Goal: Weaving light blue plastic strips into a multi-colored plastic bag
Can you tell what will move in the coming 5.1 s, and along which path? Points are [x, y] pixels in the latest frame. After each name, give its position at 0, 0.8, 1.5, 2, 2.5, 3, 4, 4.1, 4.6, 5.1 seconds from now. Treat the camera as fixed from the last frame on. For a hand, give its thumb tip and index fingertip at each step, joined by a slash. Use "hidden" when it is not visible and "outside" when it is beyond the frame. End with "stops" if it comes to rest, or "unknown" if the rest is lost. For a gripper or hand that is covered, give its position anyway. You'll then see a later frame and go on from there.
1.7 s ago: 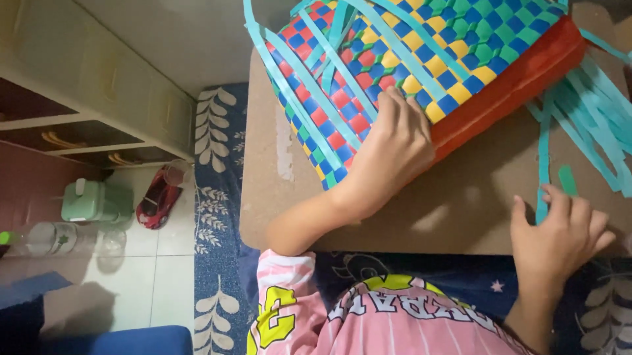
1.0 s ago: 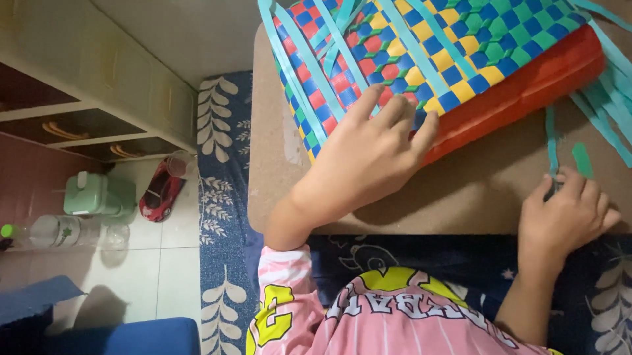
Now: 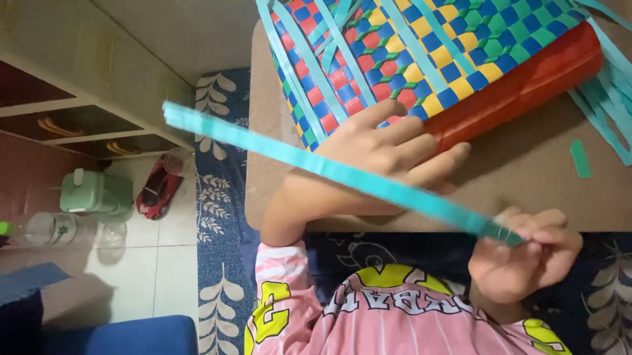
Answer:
turquoise plastic strip: [341, 175] [470, 89] [432, 93] [445, 109] [428, 97] [505, 91] [444, 87] [448, 83] [449, 105] [477, 195]
left hand: [438, 168]/[459, 140] [458, 167]/[464, 170] [466, 158]/[480, 158] [439, 109]/[439, 104] [351, 31]/[356, 28] [232, 5]/[242, 4] [117, 72]/[88, 64] [137, 69]/[104, 63] [371, 117]/[399, 66] [377, 54]/[410, 33]
right hand: [534, 247]/[541, 237] [541, 214]/[548, 206] [518, 219]/[528, 213] [534, 218]/[541, 213] [545, 217]/[552, 210] [560, 212]/[564, 207] [520, 193]/[524, 186] [525, 192]/[529, 187] [551, 222]/[557, 215] [621, 303]/[620, 292]

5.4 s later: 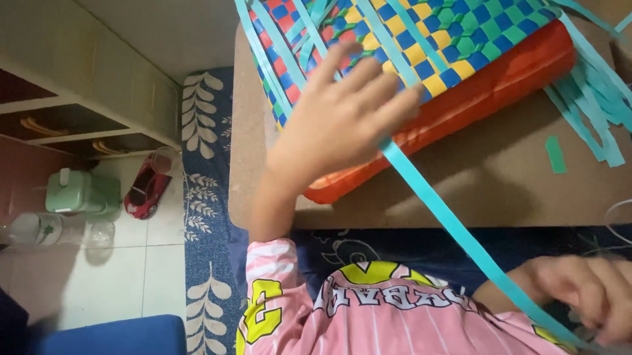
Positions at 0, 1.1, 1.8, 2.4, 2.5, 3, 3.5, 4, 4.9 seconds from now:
multi-colored woven bag with orange insert: [407, 59] [407, 59] [407, 59] [407, 59] [407, 59] [407, 59] [404, 43] [401, 37] [414, 42]
turquoise plastic strip: [469, 242] [482, 232] [486, 224] [527, 225] [529, 223] [549, 218] [608, 172] [616, 167] [553, 192]
left hand: [400, 93]/[413, 80] [364, 94]/[342, 79] [361, 120]/[380, 98] [419, 123]/[421, 120] [427, 122]/[432, 116] [442, 117]/[450, 111] [432, 110]/[455, 45] [416, 87]/[442, 46] [391, 98]/[435, 59]
right hand: [626, 325]/[631, 342] [474, 248]/[482, 233] [452, 202]/[457, 189] [466, 187]/[472, 178] [454, 169]/[461, 166] [466, 149]/[462, 139] [533, 70]/[526, 66] [520, 67]/[515, 64] [494, 87]/[497, 86]

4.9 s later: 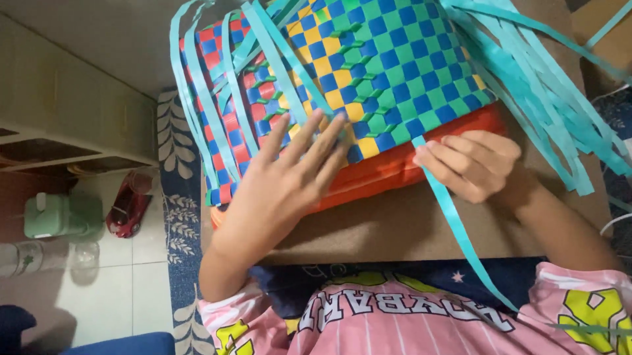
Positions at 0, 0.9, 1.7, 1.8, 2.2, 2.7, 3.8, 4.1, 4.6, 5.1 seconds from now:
turquoise plastic strip: [471, 258] [476, 246] [478, 220] [472, 223] [479, 209] [441, 194] [422, 135] [405, 103] [404, 98] [397, 80]
left hand: [309, 169]/[346, 132] [329, 146]/[349, 146] [340, 149]/[350, 143] [334, 146]/[350, 143] [337, 149]/[351, 144] [338, 147]/[350, 144] [340, 147]/[351, 148] [339, 147]/[349, 152] [342, 148]/[355, 159] [333, 144]/[352, 153]
right hand: [419, 145]/[418, 148] [423, 149]/[421, 155] [412, 137]/[408, 131] [414, 146]/[411, 142] [410, 145]/[414, 128] [398, 149]/[400, 123] [412, 178]/[408, 154] [403, 156]/[397, 132] [415, 159]/[419, 116] [403, 128]/[387, 112]

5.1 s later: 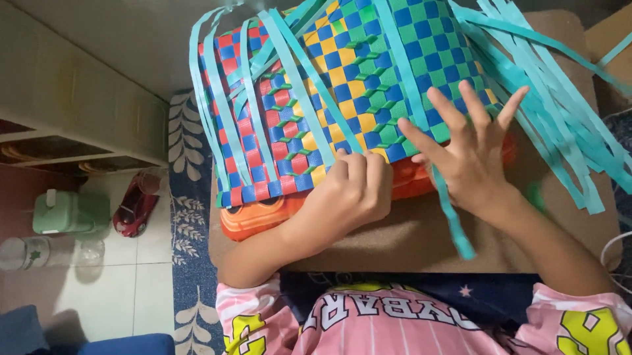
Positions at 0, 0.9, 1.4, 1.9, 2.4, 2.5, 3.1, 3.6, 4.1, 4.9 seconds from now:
turquoise plastic strip: [410, 89] [408, 83] [409, 74] [411, 67] [413, 71] [411, 69] [412, 72] [420, 74] [404, 74] [412, 76]
right hand: [414, 136]/[398, 120] [429, 171]/[422, 169] [430, 161]/[415, 164] [427, 187]/[419, 180] [431, 178]/[436, 169] [432, 176]/[438, 164] [434, 177]/[433, 164] [435, 164]/[427, 163] [447, 151]/[434, 150] [443, 149]/[439, 144]

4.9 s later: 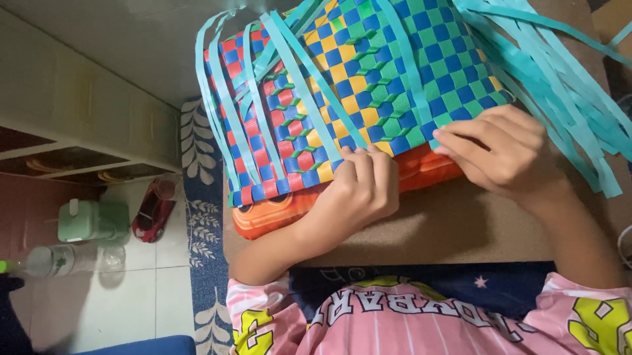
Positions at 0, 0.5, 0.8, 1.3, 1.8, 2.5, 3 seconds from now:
turquoise plastic strip: [410, 64] [408, 61] [400, 61] [406, 83] stops
right hand: [445, 138]/[442, 132] [449, 126]/[441, 125] [451, 122]/[430, 108] [448, 116]/[440, 113] [483, 104]/[475, 99] [560, 107]/[594, 96] [558, 106]/[582, 98]

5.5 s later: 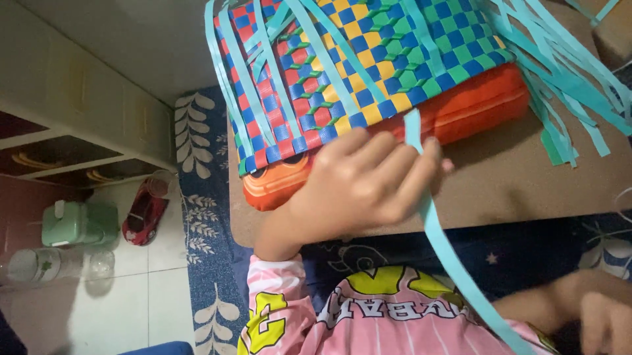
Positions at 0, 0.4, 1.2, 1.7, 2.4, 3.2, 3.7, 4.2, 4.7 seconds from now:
multi-colored woven bag with orange insert: [365, 69] [365, 69] [365, 69] [354, 59] [359, 47] [365, 38] stops
light blue plastic strip: [446, 256] [485, 283] [518, 255] [555, 194] [554, 178] [524, 176] [488, 201] [496, 197] [520, 173]
left hand: [446, 156]/[430, 132] [460, 210]/[434, 210] [418, 159]/[418, 157] [389, 81]/[391, 76] [383, 84]/[394, 65] [392, 87]/[397, 85] [401, 83]/[399, 94] [406, 87]/[404, 90] [408, 89]/[405, 97]
right hand: [625, 342]/outside [513, 276]/[521, 255] [443, 182]/[446, 187] [488, 88]/[481, 93] [467, 69]/[459, 71] [468, 105]/[469, 107] [462, 97]/[451, 99] [468, 102]/[459, 101] [467, 102]/[466, 108]

